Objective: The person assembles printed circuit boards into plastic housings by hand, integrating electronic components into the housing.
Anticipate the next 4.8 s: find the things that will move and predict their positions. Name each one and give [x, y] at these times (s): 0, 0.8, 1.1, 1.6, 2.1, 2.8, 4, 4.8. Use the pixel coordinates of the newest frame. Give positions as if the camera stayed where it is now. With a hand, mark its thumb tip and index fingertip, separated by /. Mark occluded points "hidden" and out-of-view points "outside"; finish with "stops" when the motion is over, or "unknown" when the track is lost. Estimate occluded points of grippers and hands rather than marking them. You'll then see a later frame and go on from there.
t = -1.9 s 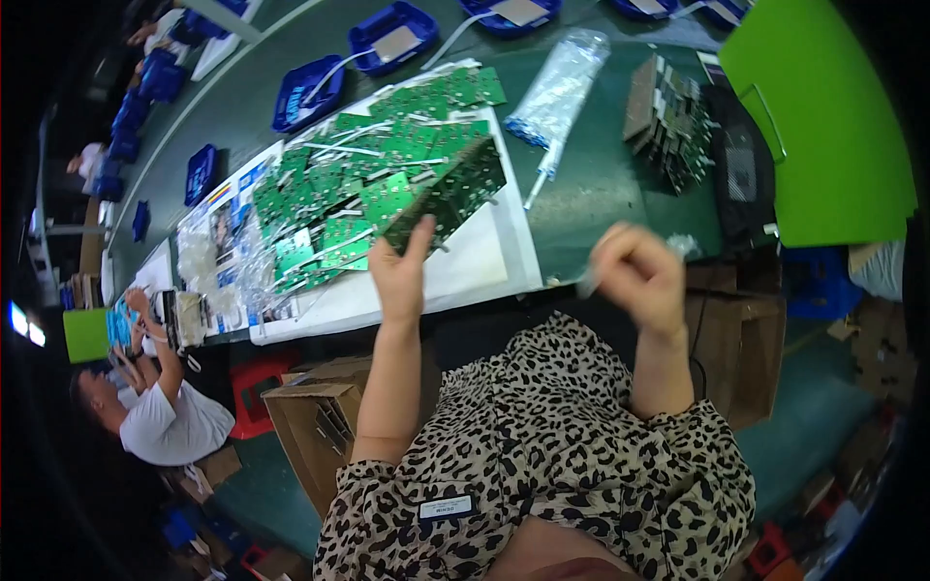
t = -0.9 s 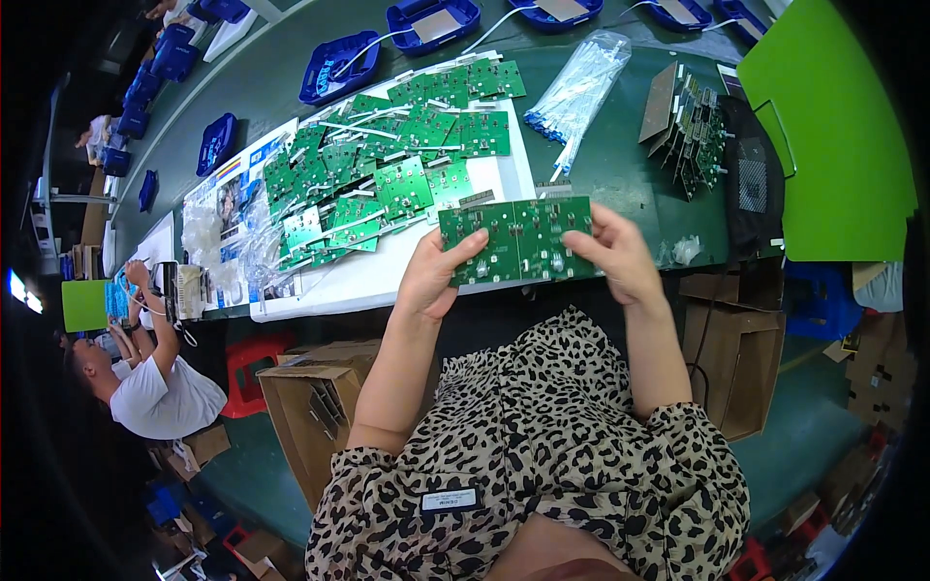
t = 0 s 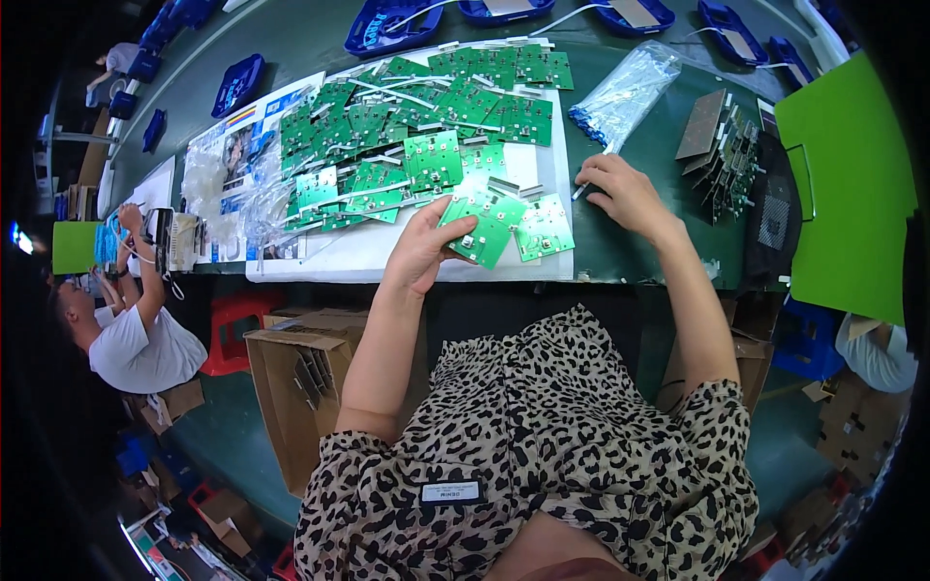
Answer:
green circuit board with brown back: [481, 222] [477, 241] [480, 241] [480, 241] [506, 247] [499, 256] [496, 283] [504, 281]
white ribbon cable: [597, 168] [601, 179] [606, 185] [609, 183] [498, 227] [551, 222] [555, 232] [552, 241]
left hand: [474, 220]/[476, 201] [473, 235]/[474, 211] [475, 235]/[475, 214] [475, 231]/[467, 217] [496, 233]/[503, 221] [488, 232]/[495, 230] [491, 246]/[503, 246] [504, 252]/[513, 248]
right hand: [594, 191]/[589, 176] [600, 199]/[601, 193] [605, 202]/[603, 195] [602, 181]/[600, 178] [504, 218]/[500, 207] [538, 208]/[530, 192] [540, 221]/[533, 219] [542, 243]/[541, 238]

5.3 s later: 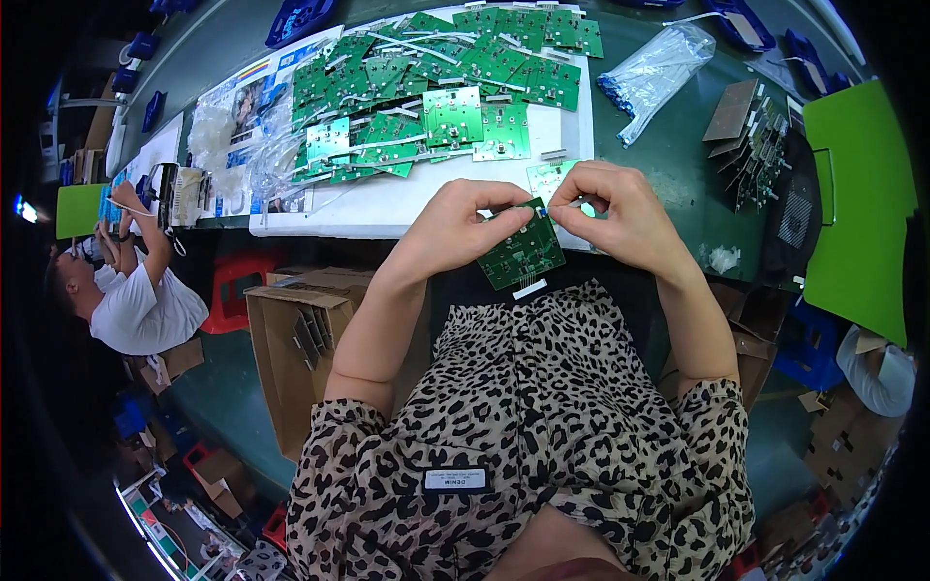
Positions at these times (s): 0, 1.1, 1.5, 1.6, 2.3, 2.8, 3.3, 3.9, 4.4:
green circuit board with brown back: [520, 247] [523, 167] [540, 171] [543, 168] [535, 163] [528, 163] [558, 163] [672, 156] [701, 131]
white ribbon cable: [586, 208] [577, 167] hidden hidden hidden hidden [599, 119] [693, 218] [697, 239]
left hand: [525, 217]/[531, 211] [499, 160]/[495, 135] [522, 182]/[514, 158] [524, 185]/[513, 158] [509, 164]/[497, 145] [507, 168]/[497, 147] [526, 163]/[540, 154] [630, 162]/[644, 189] outside
right hand: [560, 212]/[563, 206] [571, 179]/[574, 171] [590, 148]/[584, 160] [592, 139]/[584, 155] [581, 134]/[575, 143] [563, 124]/[570, 133] [616, 130]/[595, 98] [700, 164]/[694, 162] [727, 155]/[716, 156]

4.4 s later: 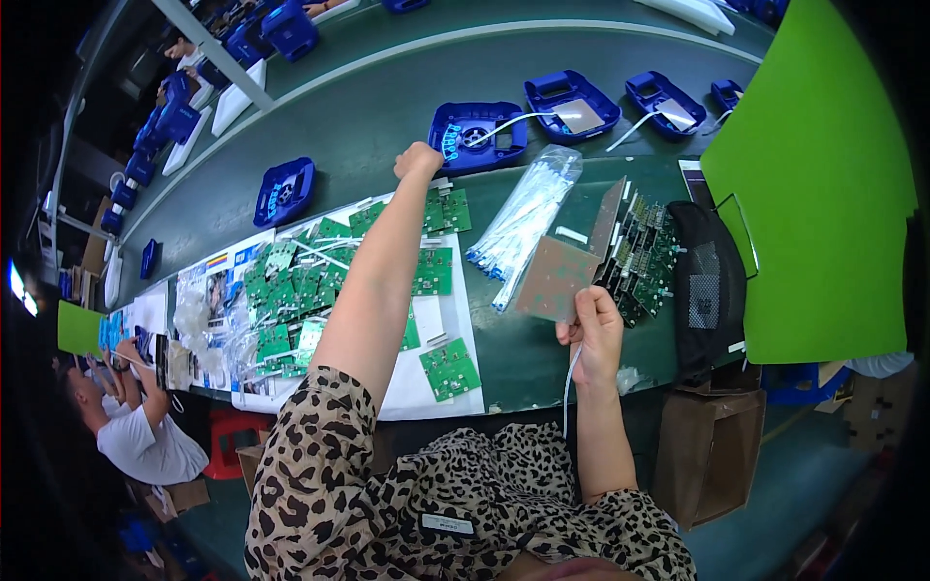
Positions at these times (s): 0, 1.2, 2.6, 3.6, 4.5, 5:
green circuit board with brown back: [557, 280] [411, 328] [402, 336] [420, 265] [447, 141] [447, 141]
white ribbon cable: [568, 385] [459, 434] [464, 411] [514, 305] [377, 165] [377, 165]
blue plastic housing: [477, 135] [424, 331] [420, 349] [422, 282] [442, 131] [442, 131]
blue plastic housing: [285, 192] [285, 192] [285, 192] [285, 192] [341, 171] [300, 166]
left hand: [438, 155]/[423, 155] [372, 251]/[381, 260] [414, 328]/[400, 291] [350, 259]/[368, 259] [321, 193]/[332, 196] [277, 193]/[284, 196]
right hand: [588, 292]/[577, 298] [464, 313]/[472, 320] [455, 314]/[480, 308] [459, 212]/[458, 229] [488, 131]/[488, 141] [443, 304]/[442, 298]

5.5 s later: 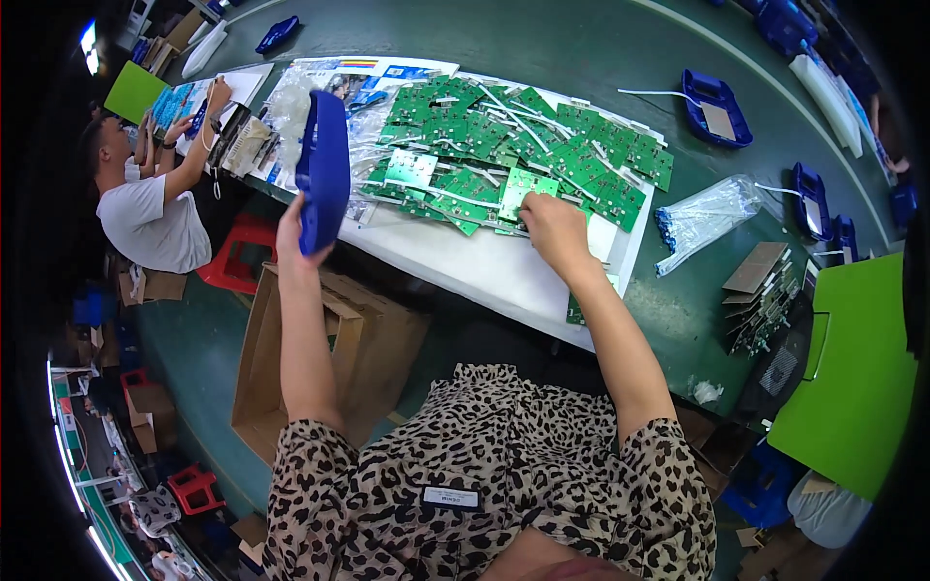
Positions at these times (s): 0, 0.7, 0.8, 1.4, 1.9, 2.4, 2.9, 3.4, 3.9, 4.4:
green circuit board: [580, 305] [580, 305] [580, 305] [580, 305] [580, 305] [580, 305] [580, 305] [580, 305] [580, 305] [600, 301]
blue plastic housing: [323, 171] [567, 252] [583, 268] [617, 271] [610, 270] [607, 258] [637, 162] [567, 34] [631, 62] [631, 62]
green circuit board with ribbon cable: [527, 196] [572, 220] [579, 225] [632, 257] [624, 253] [620, 234] [629, 148] [560, 40] [627, 68] [627, 68]
left hand: [307, 187]/[323, 182] [532, 211]/[551, 218] [542, 213]/[558, 219] [570, 226]/[574, 213] [588, 253]/[577, 215] [579, 231]/[563, 197] [564, 121]/[564, 133] [546, 34]/[545, 44] [587, 105]/[591, 110] [591, 302]/[611, 263]
right hand: [529, 214]/[537, 207] [632, 263]/[622, 258] [628, 267]/[623, 262] [652, 271]/[651, 272] [631, 263]/[640, 268] [623, 247]/[633, 258] [713, 310]/[709, 307] [649, 311]/[651, 316] [715, 327]/[715, 326] [680, 298]/[681, 294]

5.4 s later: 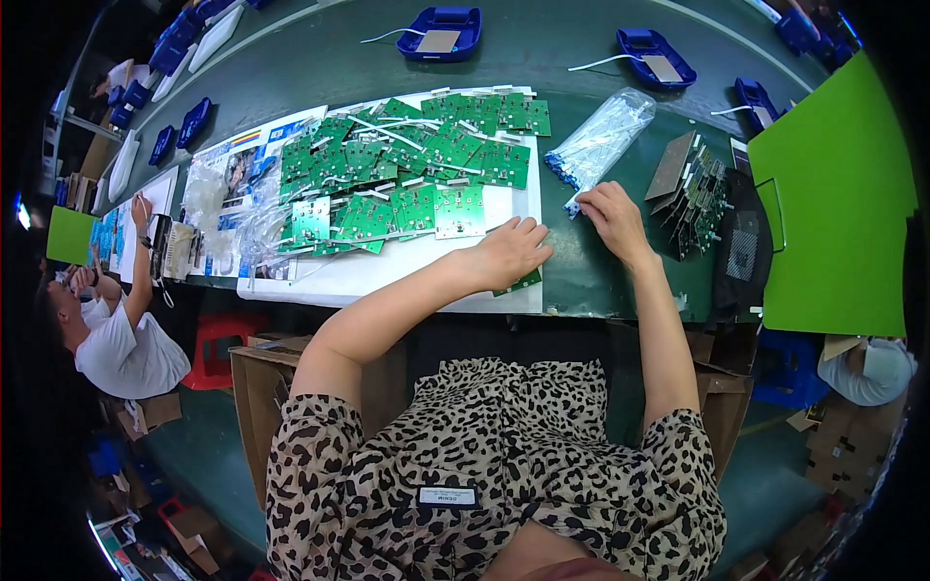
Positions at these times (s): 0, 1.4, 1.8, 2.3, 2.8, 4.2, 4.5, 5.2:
green circuit board: [517, 267] [493, 247] [493, 256] [466, 266] [469, 275] [387, 186] [490, 210] [486, 210]
white ribbon cable: [581, 198] [549, 236] [539, 248] [527, 241] [537, 256] hidden [441, 232] [418, 235]
left hand: [519, 263]/[533, 255] [496, 261]/[489, 230] [496, 271]/[487, 240] [462, 262]/[462, 238] [464, 271]/[466, 247] [369, 185]/[376, 161] [487, 197]/[484, 189] [476, 196]/[470, 187]
right hand: [586, 210]/[585, 205] [525, 224]/[530, 217] [517, 233]/[522, 227] [520, 240]/[521, 243] [512, 250]/[516, 253] [496, 281]/[489, 273] [544, 275]/[536, 273] [715, 235]/[717, 241]

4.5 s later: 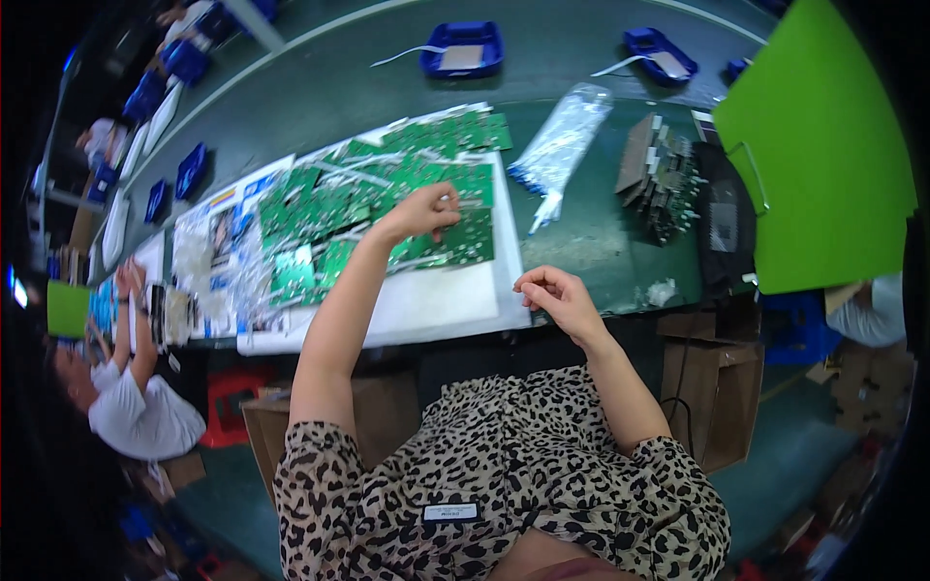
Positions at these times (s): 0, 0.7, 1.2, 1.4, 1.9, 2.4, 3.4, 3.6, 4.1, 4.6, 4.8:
white ribbon cable: [421, 261] [399, 269] [381, 274] [393, 272] hidden hidden hidden hidden hidden hidden hidden
double green circuit board panel: [683, 203] [686, 200] [715, 184] [714, 181] [519, 244] [495, 256] [477, 237] [477, 234] [475, 227] [471, 261] [490, 268]
left hand: [460, 220]/[456, 213] [451, 220]/[443, 212] [477, 241]/[474, 233] [521, 246]/[520, 230] [515, 235]/[520, 221] [472, 253]/[474, 223] [463, 261]/[471, 227] [452, 262]/[471, 229] [455, 253]/[461, 223] [447, 281]/[449, 252] [453, 293]/[464, 262]
right hand: [526, 288]/[519, 287] [695, 215]/[699, 220] [720, 201]/[718, 203] [726, 192]/[721, 189] [528, 281]/[529, 270] [573, 210]/[572, 191] [496, 242]/[499, 236] [496, 242]/[498, 238] [481, 327]/[486, 324] [572, 206]/[561, 195] [555, 213]/[547, 213]

